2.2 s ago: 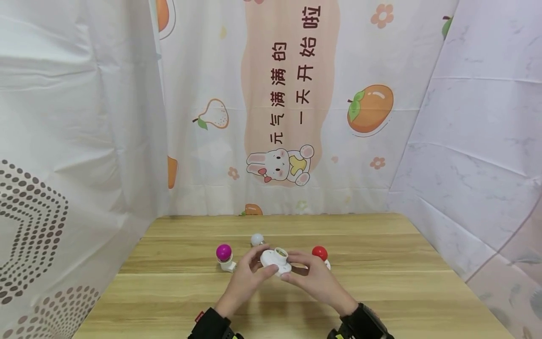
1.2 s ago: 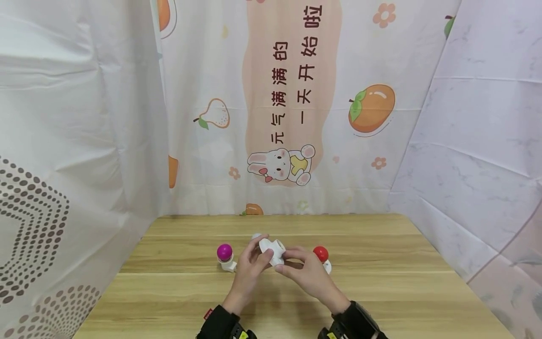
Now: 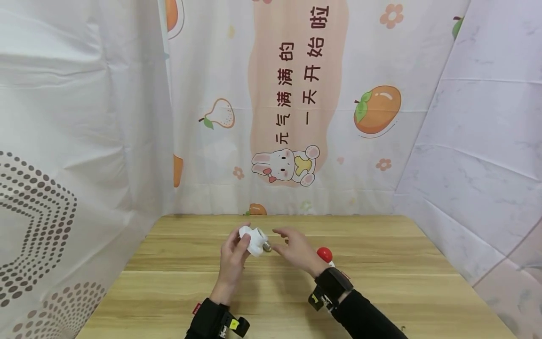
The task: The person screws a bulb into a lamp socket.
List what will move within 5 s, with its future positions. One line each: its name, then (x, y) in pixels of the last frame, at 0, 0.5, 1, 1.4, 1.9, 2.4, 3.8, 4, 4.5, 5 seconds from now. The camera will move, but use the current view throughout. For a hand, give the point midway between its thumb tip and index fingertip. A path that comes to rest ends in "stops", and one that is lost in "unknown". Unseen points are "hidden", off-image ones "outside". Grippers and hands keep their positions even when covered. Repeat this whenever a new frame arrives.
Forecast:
white lamp socket: (254, 241) (252, 241) (252, 241) (252, 242) (254, 242) (258, 245) (265, 249) (267, 250) (268, 252) (272, 253)
white light bulb: (265, 245) hidden hidden hidden hidden hidden (293, 267) (298, 265) (300, 257) (301, 249)
left hand: (253, 231) (252, 231) (253, 232) (253, 232) (255, 233) (260, 235) (267, 240) (268, 242) (270, 243) (274, 245)
right hand: (275, 241) (269, 237) (265, 237) (258, 249) (265, 251) (269, 259) (294, 273) (296, 268) (299, 257) (304, 249)

